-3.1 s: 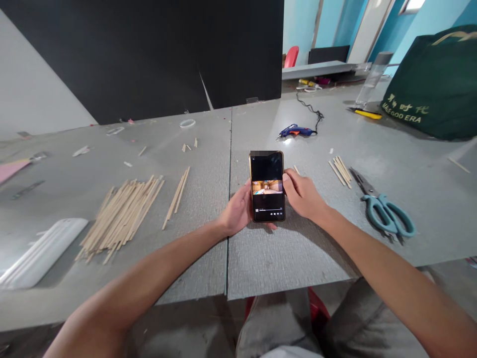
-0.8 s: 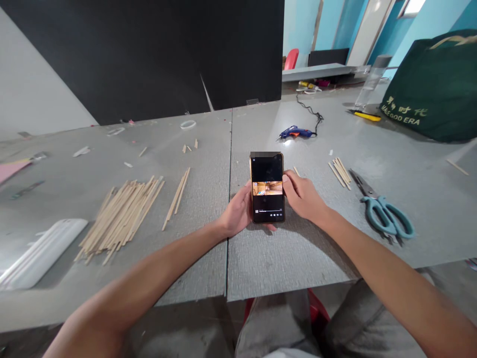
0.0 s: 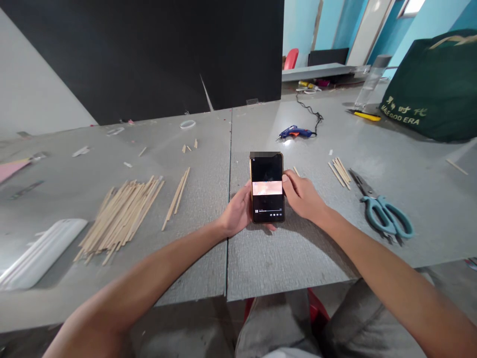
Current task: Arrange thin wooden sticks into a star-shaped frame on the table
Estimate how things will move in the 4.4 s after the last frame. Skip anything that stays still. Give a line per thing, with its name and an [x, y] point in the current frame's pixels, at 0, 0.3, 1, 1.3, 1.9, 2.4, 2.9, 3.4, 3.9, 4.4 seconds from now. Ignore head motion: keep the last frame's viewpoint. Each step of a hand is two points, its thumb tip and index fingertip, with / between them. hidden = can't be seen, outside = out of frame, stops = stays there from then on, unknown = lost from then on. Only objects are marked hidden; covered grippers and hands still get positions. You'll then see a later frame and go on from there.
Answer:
left hand: [252, 181]/[277, 185] [253, 181]/[278, 186] [268, 220]/[272, 198] [271, 221]/[269, 199] [265, 208]/[268, 192] [267, 206]/[270, 192] [261, 208]/[269, 192] [264, 209]/[269, 192] [254, 206]/[268, 189] [254, 200]/[269, 189]
right hand: [280, 177]/[283, 187] [279, 177]/[282, 187] [279, 174]/[283, 186] [280, 174]/[283, 187] [272, 190]/[267, 181] [271, 208]/[266, 174] [264, 209]/[266, 173] [264, 208]/[264, 175] [267, 203]/[263, 170] [272, 207]/[261, 172]

